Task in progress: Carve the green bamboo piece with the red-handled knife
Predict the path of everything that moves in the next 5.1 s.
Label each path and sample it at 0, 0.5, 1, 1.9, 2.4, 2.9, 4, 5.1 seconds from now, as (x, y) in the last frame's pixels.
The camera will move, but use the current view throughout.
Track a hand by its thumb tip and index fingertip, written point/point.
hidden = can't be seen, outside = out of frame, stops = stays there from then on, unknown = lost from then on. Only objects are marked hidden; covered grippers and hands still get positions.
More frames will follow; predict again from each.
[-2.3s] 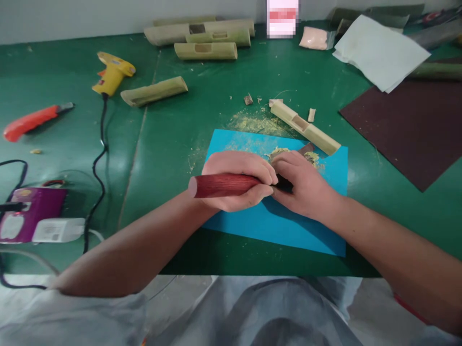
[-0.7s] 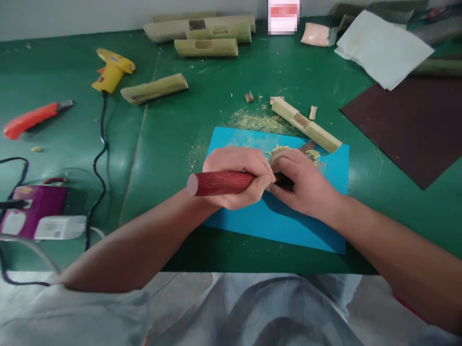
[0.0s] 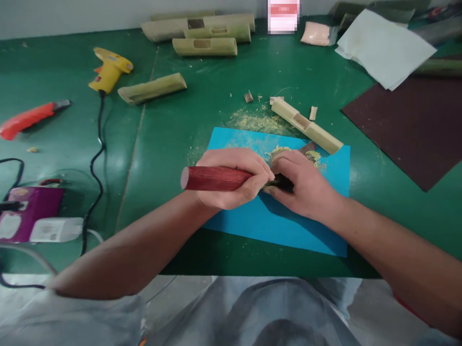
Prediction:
red-handled carving knife: (224, 179) (226, 176) (225, 176) (228, 183) (230, 186) (221, 175) (218, 179) hidden
left hand: (268, 178)/(267, 184) (272, 178)/(269, 185) (268, 176)/(264, 181) (274, 184)/(271, 188) (278, 183)/(272, 191) (266, 174)/(265, 179) (263, 175)/(263, 183) unknown

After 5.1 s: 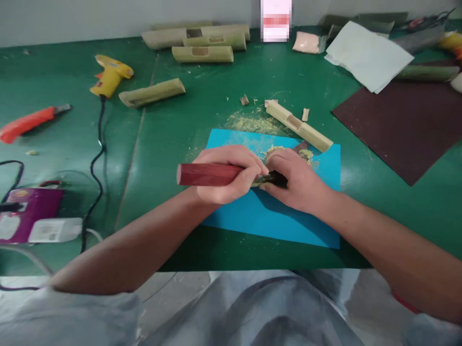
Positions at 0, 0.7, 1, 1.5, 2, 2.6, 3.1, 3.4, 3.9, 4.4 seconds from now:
red-handled carving knife: hidden (225, 179) (213, 181) (225, 179) (220, 179) (215, 180) (209, 175) (205, 174) (215, 173) (204, 167)

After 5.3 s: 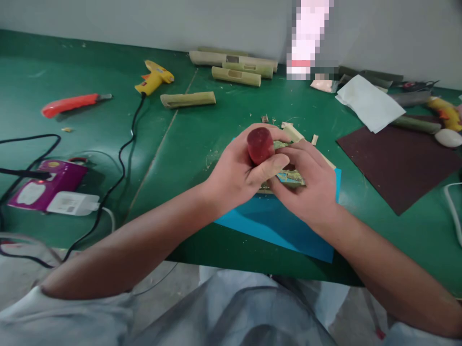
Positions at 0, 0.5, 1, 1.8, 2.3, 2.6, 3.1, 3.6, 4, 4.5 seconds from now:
red-handled carving knife: (262, 148) (311, 159) (303, 158) (298, 173) (303, 180) (298, 181) (296, 179) (304, 186) (296, 183) (304, 186)
left hand: (295, 164)/(293, 145) (258, 188)/(257, 170) (255, 187)/(265, 185) (260, 189)/(264, 185) stops
right hand: (269, 170)/(270, 161) (291, 161)/(296, 157) (300, 158)/(291, 157) (291, 177)/(286, 170) (289, 183)/(282, 176) (286, 187)/(284, 177) (282, 186)/(282, 178) (293, 194)/(290, 180) (279, 189)/(281, 183) (287, 193)/(286, 180)

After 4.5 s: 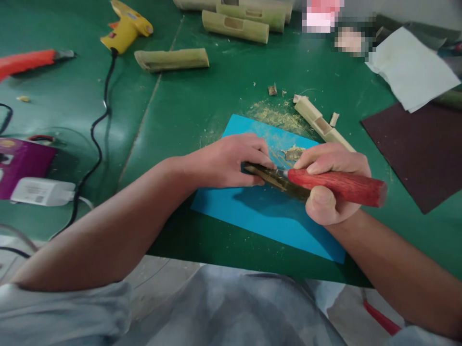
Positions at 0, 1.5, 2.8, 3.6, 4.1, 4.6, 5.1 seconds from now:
red-handled carving knife: (328, 184) (323, 183) (324, 180) (326, 183) (336, 191) (325, 184) (329, 182)
right hand: (306, 194)/(302, 173) (284, 175)/(287, 179) (289, 166)/(286, 178) (293, 166)/(291, 179) (304, 169)/(301, 183) (291, 166)/(292, 183) (298, 164)/(297, 178)

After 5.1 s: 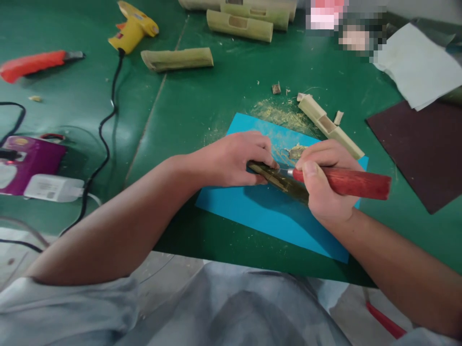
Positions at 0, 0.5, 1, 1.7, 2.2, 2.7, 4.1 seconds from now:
red-handled carving knife: (335, 180) (331, 179) (329, 178) (333, 180) (328, 179) (345, 183) (343, 178)
right hand: (304, 162)/(302, 176) (297, 164)/(296, 177) (297, 162)/(296, 176) (303, 164)/(299, 178) (296, 162)/(294, 177) (318, 161)/(308, 177) (312, 162)/(310, 179)

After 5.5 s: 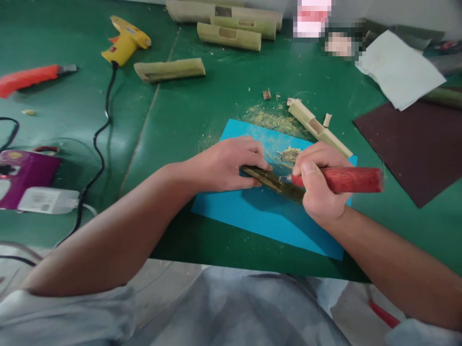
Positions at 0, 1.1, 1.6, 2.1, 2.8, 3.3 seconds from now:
red-handled carving knife: (331, 179) (318, 178) stops
right hand: (302, 164)/(299, 180) (286, 164)/(285, 178) (291, 164)/(290, 178) (287, 163)/(287, 176) (284, 168)/(283, 178) (283, 169)/(287, 181)

